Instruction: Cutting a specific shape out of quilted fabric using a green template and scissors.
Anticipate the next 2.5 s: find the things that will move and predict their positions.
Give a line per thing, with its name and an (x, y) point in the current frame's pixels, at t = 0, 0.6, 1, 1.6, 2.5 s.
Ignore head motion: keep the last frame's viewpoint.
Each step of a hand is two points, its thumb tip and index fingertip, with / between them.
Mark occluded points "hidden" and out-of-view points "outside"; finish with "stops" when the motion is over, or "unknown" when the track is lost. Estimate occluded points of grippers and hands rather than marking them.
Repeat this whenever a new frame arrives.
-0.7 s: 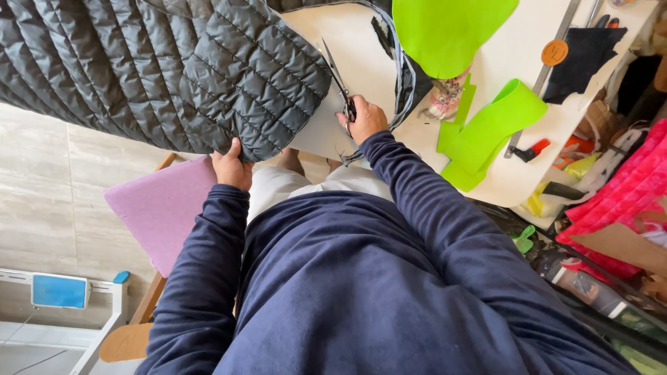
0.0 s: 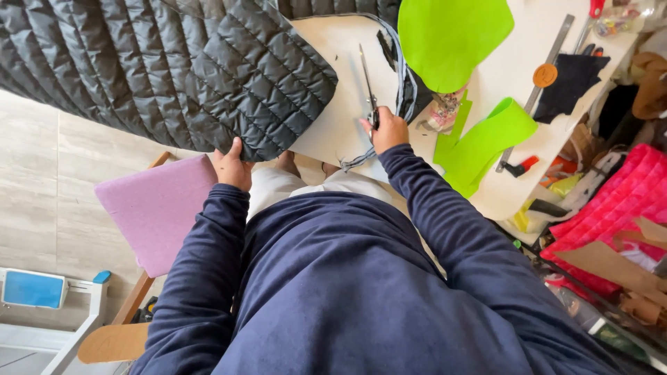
black-handled metal scissors: (371, 99) (375, 112) (371, 106) stops
small black quilted fabric piece: (263, 83) (256, 78) (371, 133) (630, 132) (526, 22)
left hand: (236, 135)/(227, 133) (241, 125)/(231, 128) (331, 169)/(338, 152) (302, 141)/(295, 113) (419, 138)/(415, 114)
right hand: (361, 119)/(377, 115) (368, 140)/(378, 120) (363, 131)/(380, 111) (647, 169)/(653, 178) (538, 94)/(549, 97)

